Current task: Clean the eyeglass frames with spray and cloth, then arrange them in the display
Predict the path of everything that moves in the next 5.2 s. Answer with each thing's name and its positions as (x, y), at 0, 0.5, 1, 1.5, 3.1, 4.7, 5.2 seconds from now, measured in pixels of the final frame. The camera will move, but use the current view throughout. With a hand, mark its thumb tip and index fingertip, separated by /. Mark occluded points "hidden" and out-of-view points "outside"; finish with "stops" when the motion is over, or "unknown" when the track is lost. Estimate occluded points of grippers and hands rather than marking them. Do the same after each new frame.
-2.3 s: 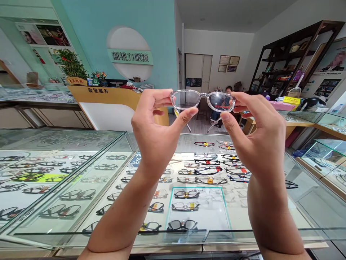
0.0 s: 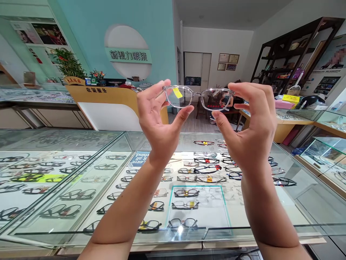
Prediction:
clear-framed eyeglasses: (198, 97) (202, 101) (206, 104) (207, 110) (201, 108) hidden (206, 149)
dark red-framed eyeglasses: (204, 143) (204, 143) (204, 143) (204, 143) (204, 143) (204, 143) (204, 133)
left hand: (202, 114)/(165, 81) (201, 115)/(169, 86) (206, 117)/(177, 87) (208, 125)/(191, 93) (212, 115)/(204, 120) unknown
right hand: (221, 113)/(222, 86) (239, 98)/(228, 95) (242, 101)/(230, 94) (222, 107)/(217, 106) (204, 117)/(200, 121) (209, 121)/(202, 120) (212, 121)/(202, 120)

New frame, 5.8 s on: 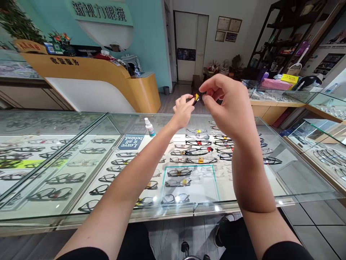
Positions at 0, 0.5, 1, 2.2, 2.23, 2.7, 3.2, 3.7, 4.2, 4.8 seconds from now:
dark red-framed eyeglasses: (196, 97) (208, 51) (199, 68) (188, 74) (188, 74) (182, 71) (184, 79) (191, 85) (172, 70) (166, 66)
left hand: (195, 106)/(200, 101) (189, 92)/(211, 70) (198, 82)/(193, 82) (194, 79)/(184, 87) (194, 80)/(184, 88) (185, 73)/(180, 86) (190, 84)/(182, 94) (198, 88)/(189, 95) (171, 68)/(171, 79) (170, 69)/(169, 77)
right hand: (206, 97)/(199, 96) (204, 74)/(206, 85) (200, 86)/(204, 99) (186, 88)/(193, 99) (187, 88)/(193, 98) (207, 80)/(206, 89) (208, 76)/(229, 57) (192, 81)/(194, 89) (203, 85)/(205, 92) (214, 76)/(223, 79)

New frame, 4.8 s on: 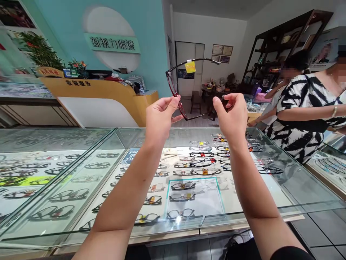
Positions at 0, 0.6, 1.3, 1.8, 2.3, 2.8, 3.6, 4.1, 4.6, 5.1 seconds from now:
dark red-framed eyeglasses: (177, 92) (191, 103) (200, 131) (198, 134) (195, 136) (184, 145) (192, 139) stops
small white spray bottle: hidden hidden (155, 140) (156, 141) (164, 141) (165, 150) (174, 154) (179, 156) (152, 139) (146, 143)
left hand: (181, 95)/(179, 100) (193, 106)/(189, 109) (164, 129)/(159, 118) (162, 142)/(148, 132) (165, 130)/(168, 136) (156, 128)/(168, 151) (177, 139)/(179, 151) (183, 144)/(180, 156) (159, 135)/(158, 134) (151, 143)/(146, 137)
right hand: (214, 98)/(222, 99) (187, 115)/(186, 111) (195, 137)/(194, 133) (195, 142)/(192, 137) (192, 143)/(188, 139) (183, 152)/(178, 149) (190, 143)/(185, 139) stops

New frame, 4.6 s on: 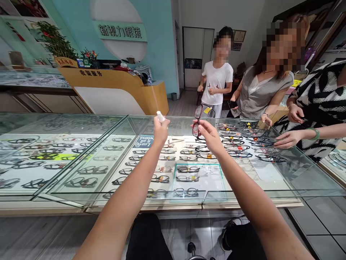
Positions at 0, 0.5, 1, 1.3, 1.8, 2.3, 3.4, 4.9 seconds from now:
dark red-framed eyeglasses: (198, 121) (198, 121) (199, 120) (198, 120) (198, 121) (197, 121) (191, 129) (190, 130)
small white spray bottle: (162, 120) (155, 126) (158, 126) stops
beige cleaning cloth: (176, 140) (176, 140) (176, 140) (176, 140) (179, 139) (180, 129) hidden (189, 129)
left hand: (167, 120)/(165, 119) (159, 128)/(154, 123) (161, 127)/(149, 118) (177, 132)/(175, 120) (179, 139)/(179, 139) (179, 120)/(176, 124) unknown
right hand: (197, 125)/(193, 122) (198, 125)/(193, 122) (199, 124)/(194, 122) (198, 124)/(193, 122) (197, 125)/(192, 123) (197, 125)/(192, 123) (190, 130)/(188, 135) (190, 134)/(186, 142)

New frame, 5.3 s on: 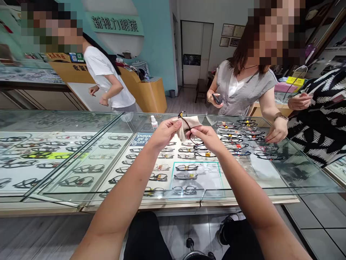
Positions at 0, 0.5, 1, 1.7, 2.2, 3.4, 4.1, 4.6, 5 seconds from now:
dark red-framed eyeglasses: (189, 129) (189, 130) (192, 127) (195, 133) (214, 259) outside (214, 255) (214, 255) (216, 251)
beige cleaning cloth: (187, 126) (186, 128) (189, 125) (191, 131) outside outside outside outside outside
left hand: (184, 122)/(186, 127) (192, 128)/(186, 126) (181, 117)/(188, 123) (189, 124)/(191, 127) outside/(209, 255) (210, 251)/(209, 257) outside outside outside
right hand: (189, 130)/(185, 137) (189, 131)/(186, 138) (193, 126)/(187, 133) (193, 137)/(191, 145) outside outside outside outside (218, 255)/(210, 259)

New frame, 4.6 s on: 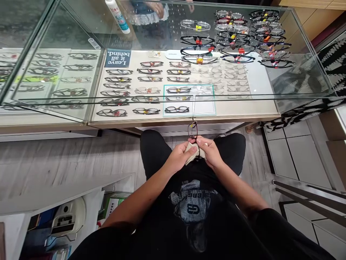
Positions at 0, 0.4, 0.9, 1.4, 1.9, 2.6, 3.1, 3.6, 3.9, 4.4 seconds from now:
dark red-framed eyeglasses: (195, 139) (196, 138) (195, 138) (197, 137) (197, 145) outside outside outside outside outside
beige cleaning cloth: (194, 152) (194, 151) (193, 152) (196, 151) (193, 163) (197, 72) outside outside outside (149, 50)
left hand: (199, 147)/(198, 149) (202, 153)/(199, 146) (196, 143)/(195, 144) (199, 150)/(199, 150) (192, 149)/(192, 161) (178, 8)/(200, 53) outside outside outside (149, 33)/(150, 39)
right hand: (196, 140)/(191, 144) (197, 138)/(192, 142) (195, 141)/(188, 143) (198, 137)/(194, 141) (195, 149)/(189, 153) outside/(176, 12) outside outside outside outside

